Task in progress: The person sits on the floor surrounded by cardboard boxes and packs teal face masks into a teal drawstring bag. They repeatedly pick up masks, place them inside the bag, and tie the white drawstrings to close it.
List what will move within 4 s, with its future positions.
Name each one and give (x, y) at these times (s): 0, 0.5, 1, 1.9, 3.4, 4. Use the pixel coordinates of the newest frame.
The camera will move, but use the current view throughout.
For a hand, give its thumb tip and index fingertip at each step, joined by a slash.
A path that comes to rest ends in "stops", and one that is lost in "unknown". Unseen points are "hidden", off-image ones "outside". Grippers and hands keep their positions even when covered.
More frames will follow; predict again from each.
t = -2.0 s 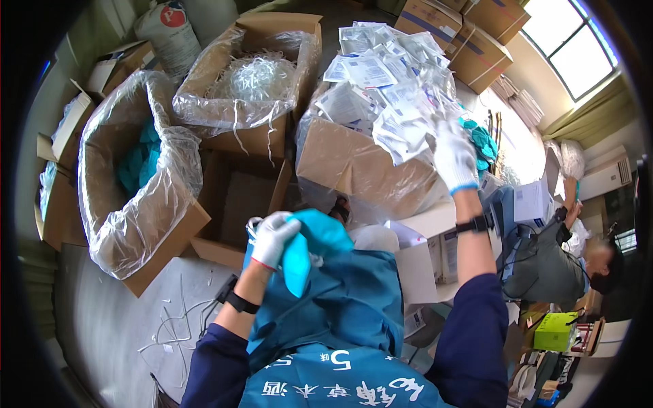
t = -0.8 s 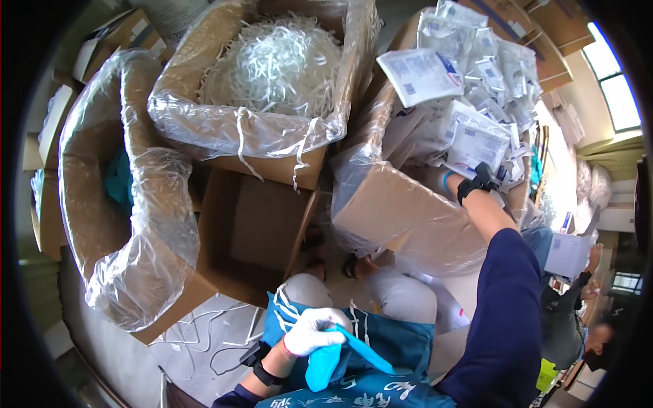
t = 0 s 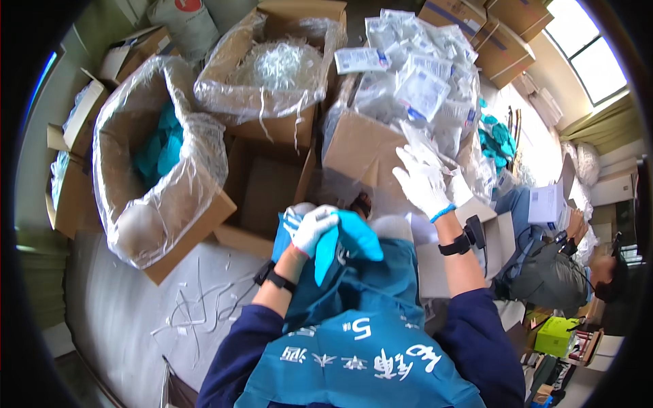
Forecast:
teal face masks: (344, 240) (344, 246) (339, 248) (369, 258) (359, 281) (345, 240)
empty white mask wrapper: (420, 146) (408, 204) (458, 151) (429, 142) stops
bunch of white elastic straps: (291, 220) (290, 229) (286, 233) hidden (390, 197) (355, 281)
left hand: (337, 218)/(340, 214) (334, 223)/(338, 221) (327, 228)/(331, 225) (329, 236)/(345, 228) (358, 270)/(360, 260) (317, 235)/(327, 230)
right hand: (400, 170)/(403, 150) (418, 214)/(412, 230) (468, 187)/(466, 175) (394, 262)/(389, 253) (414, 172)/(405, 172) (365, 244)/(365, 239)

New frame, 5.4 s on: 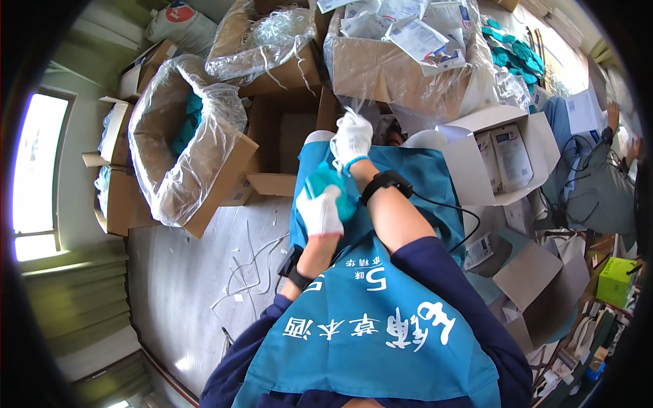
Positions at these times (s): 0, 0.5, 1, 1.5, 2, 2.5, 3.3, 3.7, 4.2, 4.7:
teal face masks: (331, 192) (274, 163) hidden hidden hidden hidden hidden hidden hidden hidden
bunch of white elastic straps: (344, 141) (392, 172) (418, 170) (430, 162) (406, 164) (402, 285) (449, 186) (441, 188) (446, 183) (406, 280)
left hand: (345, 197)/(346, 189) (261, 170)/(258, 166) (293, 149)/(296, 135) (407, 167)/(408, 171) (392, 189)/(395, 194) (364, 297)/(352, 291) (415, 172)/(433, 186) (424, 192)/(426, 205) (425, 218)/(416, 231) (375, 283)/(362, 283)
right hand: (349, 119)/(348, 122) (403, 148)/(395, 152) (440, 142)/(425, 134) (450, 141)/(440, 143) (406, 166)/(400, 163) (407, 298)/(424, 296) (478, 125)/(489, 159) (469, 130)/(477, 156) (447, 161)/(449, 168) (410, 293)/(412, 292)

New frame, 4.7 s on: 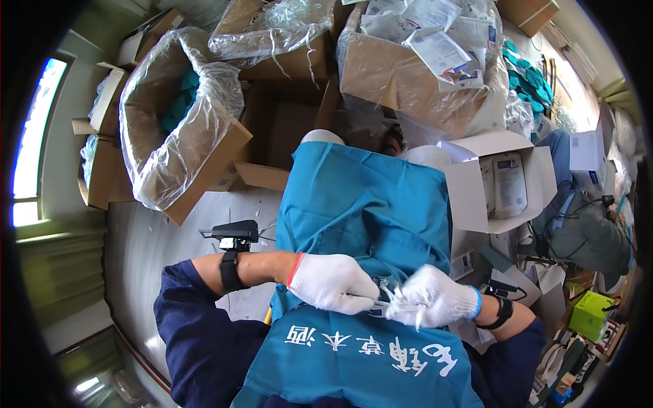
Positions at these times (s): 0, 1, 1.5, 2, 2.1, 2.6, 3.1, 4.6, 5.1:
bunch of white elastic straps: (394, 302) (406, 178) (318, 94) hidden hidden hidden hidden hidden hidden
white printed mask packet: (509, 184) (509, 184) (509, 184) (509, 184) (509, 184) (505, 181) (508, 188) (379, 226) (372, 220)
left hand: (364, 303)/(350, 300) (399, 187)/(397, 175) (311, 77)/(321, 86) (307, 109)/(309, 112) (313, 121)/(316, 121) (318, 119)/(319, 118) (388, 147)/(389, 131) (394, 201)/(391, 200) (381, 256)/(383, 254)
right hand: (395, 315)/(397, 312) (421, 166)/(395, 161) (406, 221)/(391, 226) (452, 220)/(440, 223) (492, 202)/(484, 200) (503, 185)/(512, 180) (524, 195)/(520, 185) (406, 193)/(414, 196) (365, 174)/(365, 181)

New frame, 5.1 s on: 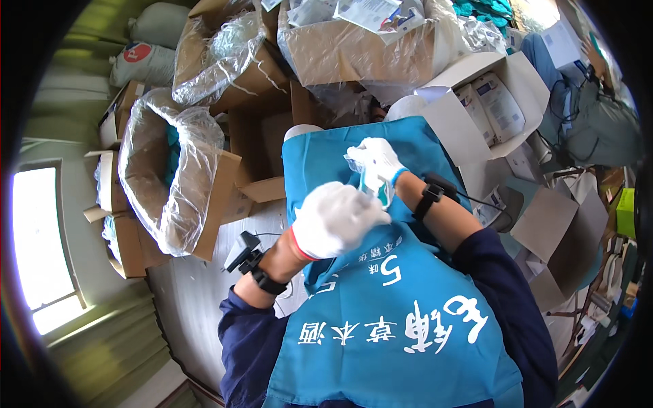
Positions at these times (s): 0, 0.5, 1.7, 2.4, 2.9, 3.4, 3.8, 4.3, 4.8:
white printed mask packet: (369, 189) (354, 218) (347, 160) (360, 164) (361, 164) (357, 154) (384, 74) (359, 10) (398, 24)
teal face masks: hidden hidden (334, 152) (337, 161) (303, 204) (323, 201) (280, 141) (263, 144) (284, 151)
bunch of white elastic straps: hidden hidden hidden hidden hidden hidden (294, 222) (285, 206) (286, 209)
left hand: (379, 217)/(377, 214) (358, 184)/(355, 185) (277, 164)/(309, 162) (325, 163)/(329, 150) (311, 166)/(312, 161) (340, 170)/(341, 156) (259, 142)/(264, 142) (245, 152)/(250, 151) (271, 155)/(270, 153)
right hand: (351, 150)/(356, 156) (366, 168)/(373, 164) (375, 179)/(369, 161) (382, 174)/(376, 162) (389, 170)/(381, 159) (380, 155)/(364, 149) (415, 77)/(408, 58) (375, 7)/(371, 4) (394, 27)/(393, 23)

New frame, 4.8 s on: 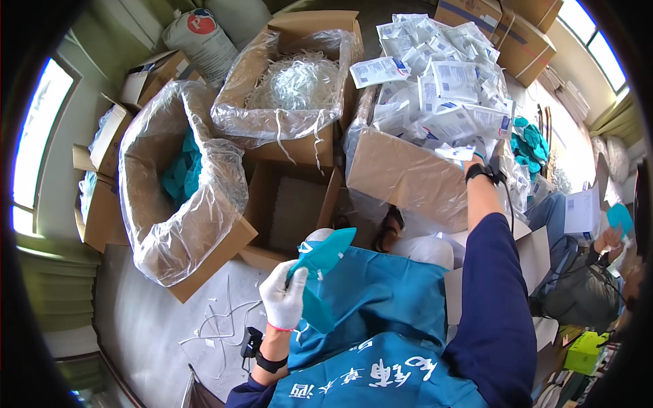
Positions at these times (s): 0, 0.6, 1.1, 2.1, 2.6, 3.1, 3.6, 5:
teal face masks: (316, 270) (325, 272) (333, 288) (359, 255) (368, 319) (362, 284) (342, 266) hidden
bunch of white elastic straps: (300, 328) (304, 334) (328, 322) (379, 266) (359, 364) (366, 320) (372, 311) (415, 294)
left hand: (302, 270)/(301, 264) (309, 262)/(310, 256) (284, 241)/(304, 255) (383, 262)/(380, 262) (331, 314)/(360, 317) (325, 282)/(341, 273) (340, 251)/(339, 254) (340, 293)/(346, 267)
right hand: (452, 157)/(451, 149) (513, 159)/(521, 139) (352, 307)/(343, 294) (406, 232)/(401, 233) (431, 220)/(415, 218) (379, 286)/(384, 284) (372, 272)/(379, 287) (434, 272)/(420, 275)

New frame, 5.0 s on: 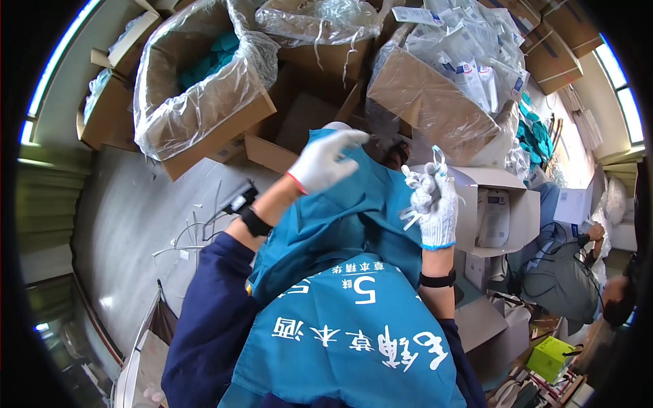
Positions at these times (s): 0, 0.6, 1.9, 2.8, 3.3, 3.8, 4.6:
bunch of white elastic straps: (422, 190) (429, 194) (426, 196) (429, 198) (427, 197) (435, 205) (444, 206)
left hand: (353, 164)/(365, 138) (408, 202)/(400, 202) (401, 183)/(398, 188) (402, 195)/(395, 195) (399, 195)/(398, 194) (403, 194)/(402, 201) (398, 197)/(393, 200)
right hand: (443, 170)/(430, 169) (452, 175)/(447, 172) (440, 180)/(429, 176) (449, 181)/(438, 177) (447, 181)/(436, 178) (463, 186)/(450, 181) (474, 188)/(464, 182)

